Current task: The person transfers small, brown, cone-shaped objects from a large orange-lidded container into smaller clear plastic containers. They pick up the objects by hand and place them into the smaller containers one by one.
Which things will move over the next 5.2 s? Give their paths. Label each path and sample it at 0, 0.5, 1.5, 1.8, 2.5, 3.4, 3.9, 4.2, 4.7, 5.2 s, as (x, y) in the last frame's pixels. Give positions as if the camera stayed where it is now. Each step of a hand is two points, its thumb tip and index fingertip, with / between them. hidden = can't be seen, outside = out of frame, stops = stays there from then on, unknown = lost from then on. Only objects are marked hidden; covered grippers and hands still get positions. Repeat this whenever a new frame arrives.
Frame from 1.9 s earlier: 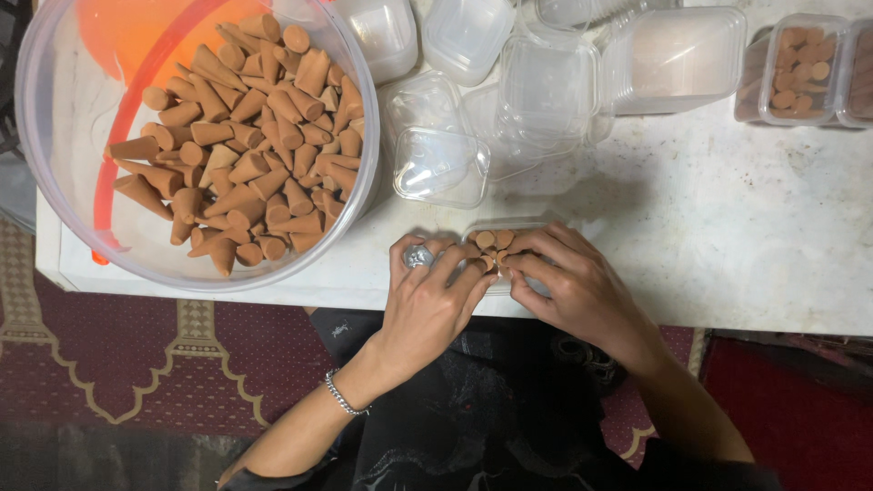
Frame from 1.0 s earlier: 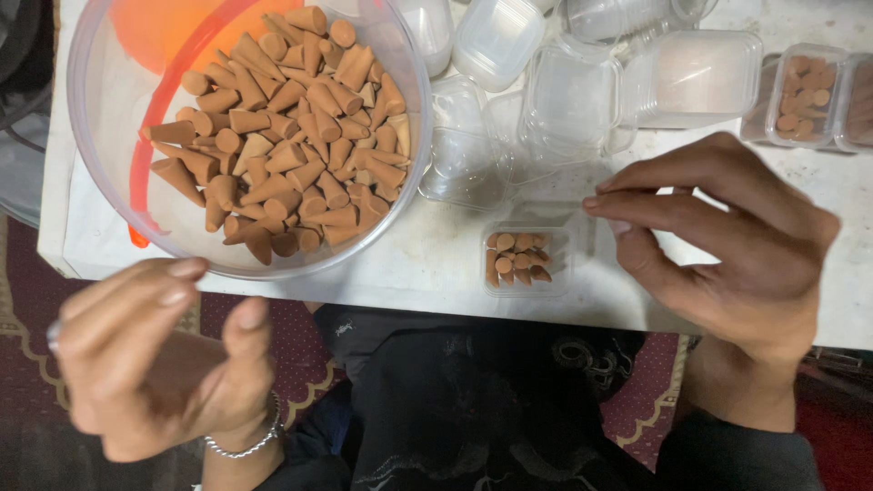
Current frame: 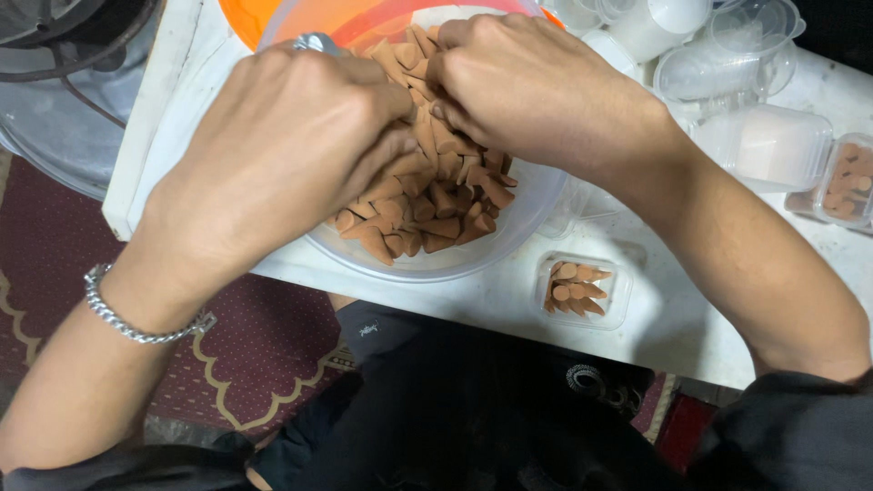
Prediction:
brown incense cone: hidden hidden (644, 339) (582, 313) (574, 302) (565, 303) (561, 301) (559, 300) stops
brown incense cone: hidden hidden (623, 283) (596, 307) (580, 305) (573, 304) stops
left hand: (404, 135)/(355, 139) (378, 143)/(355, 165) (642, 379)/(632, 344) (584, 324)/(589, 313) (577, 317)/(569, 318) (569, 320)/(569, 313) (567, 327)/(564, 314) (559, 321)/(568, 305) (556, 316)/(566, 253) (545, 344)/(536, 326)
right hand: (450, 86)/(474, 104) (451, 96)/(467, 104) (637, 297)/(658, 280) (608, 319)/(608, 315) (592, 314)/(593, 315) (585, 314)/(584, 317) (614, 320)/(602, 311) (600, 315)/(590, 303) (588, 323)/(613, 258) (607, 291)/(624, 241)

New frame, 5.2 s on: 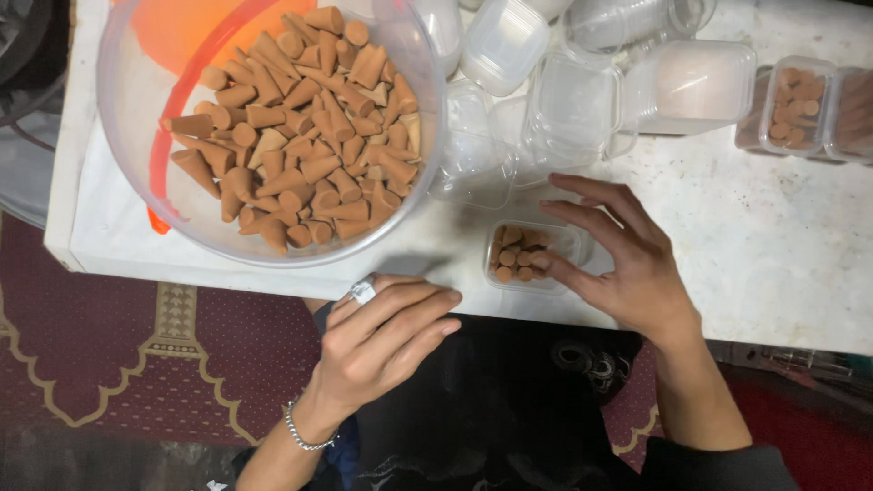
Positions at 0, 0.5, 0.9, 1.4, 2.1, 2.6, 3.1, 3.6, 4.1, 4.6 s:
brown incense cone: hidden hidden hidden hidden hidden hidden (425, 193) (534, 355) (508, 227) (496, 220)
brown incense cone: hidden hidden hidden hidden (419, 60) (457, 90) (542, 179) (569, 244) (554, 246) (554, 248)
left hand: (460, 318)/(451, 302) (260, 214)/(244, 172) (238, 93)/(202, 94) (255, 73)/(238, 85) (332, 48)/(303, 57) (326, 70)/(301, 62) (404, 193)/(389, 183) (521, 364)/(507, 325) (493, 235)/(495, 224) (481, 230)/(480, 220)
right hand: (538, 258)/(543, 206) (378, 116)/(378, 94) (386, 62)/(389, 78) (388, 54)/(377, 73) (393, 45)/(401, 43) (437, 99)/(452, 76) (523, 193)/(540, 178) (567, 260)/(567, 241) (554, 253)/(555, 248) (559, 254)/(553, 251)

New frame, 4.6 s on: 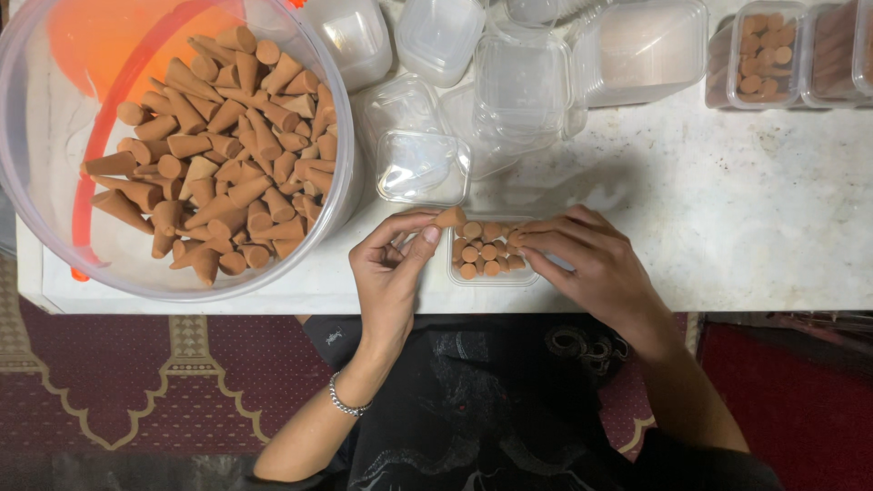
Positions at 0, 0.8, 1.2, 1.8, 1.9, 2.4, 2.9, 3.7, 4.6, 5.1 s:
brown incense cone: (450, 218) (490, 246) stops
brown incense cone: (516, 239) (514, 236) (521, 247) (517, 258) stops
left hand: (435, 230)/(434, 219) (485, 252)/(482, 234) (504, 261)/(501, 239) (515, 288)/(510, 258) (515, 287)/(510, 257) (505, 288)/(494, 265) (510, 287)/(498, 256) (519, 302)/(516, 276) (412, 355)/(404, 326) (115, 184)/(107, 173)
right hand: (522, 244)/(513, 243) (521, 260)/(515, 220) (530, 260)/(535, 235) (515, 267)/(516, 263) (514, 266)/(516, 263) (522, 263)/(518, 263) (525, 264)/(516, 259) (541, 266)/(529, 267) (520, 239)/(516, 234) (255, 170)/(265, 153)

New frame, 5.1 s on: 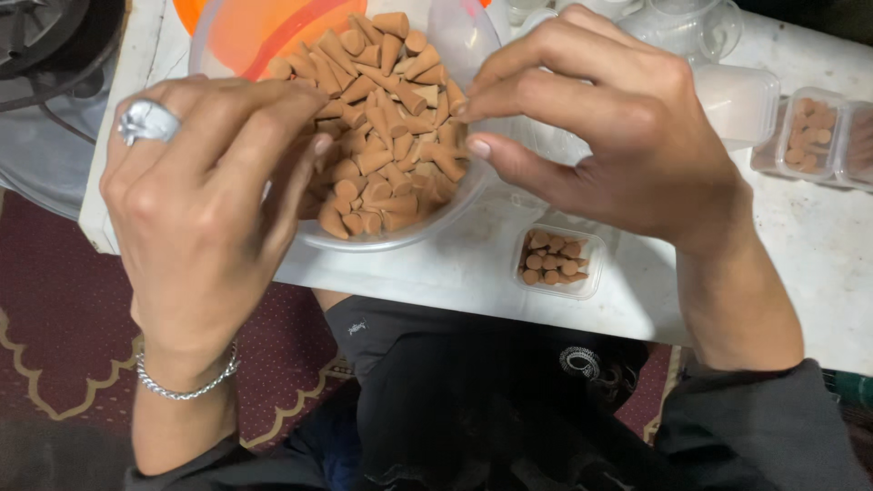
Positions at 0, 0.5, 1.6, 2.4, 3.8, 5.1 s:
brown incense cone: hidden hidden (320, 144) (603, 295) (569, 255) (570, 259)
brown incense cone: hidden hidden (389, 111) (630, 246) (587, 284) (579, 284)
left hand: (329, 118)/(322, 107) (325, 152)/(329, 167) (318, 154)/(260, 145) (602, 308)/(597, 278) (564, 264)/(562, 254) (569, 266)/(564, 257)
right hand: (464, 130)/(474, 117) (398, 120)/(439, 104) (417, 116)/(437, 108) (631, 261)/(639, 241) (583, 291)/(585, 293) (595, 299)/(579, 288)

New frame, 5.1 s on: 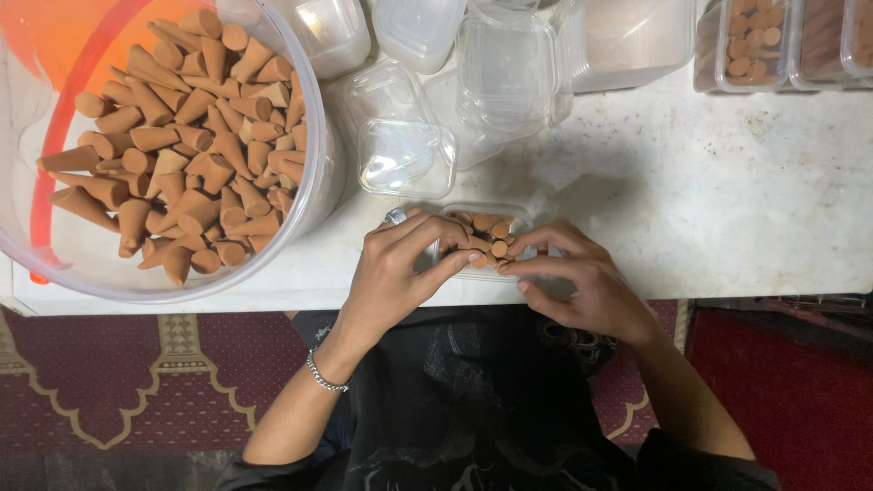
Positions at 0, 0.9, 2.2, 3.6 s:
brown incense cone: (502, 265) (545, 220) (513, 232) (514, 233)
left hand: (478, 251)/(469, 243) (522, 283)/(512, 260) (508, 286)/(499, 276) (507, 280)/(499, 261)
right hand: (522, 277)/(503, 269) (540, 232)/(547, 211) (526, 247)/(516, 237) (512, 259)/(508, 259)

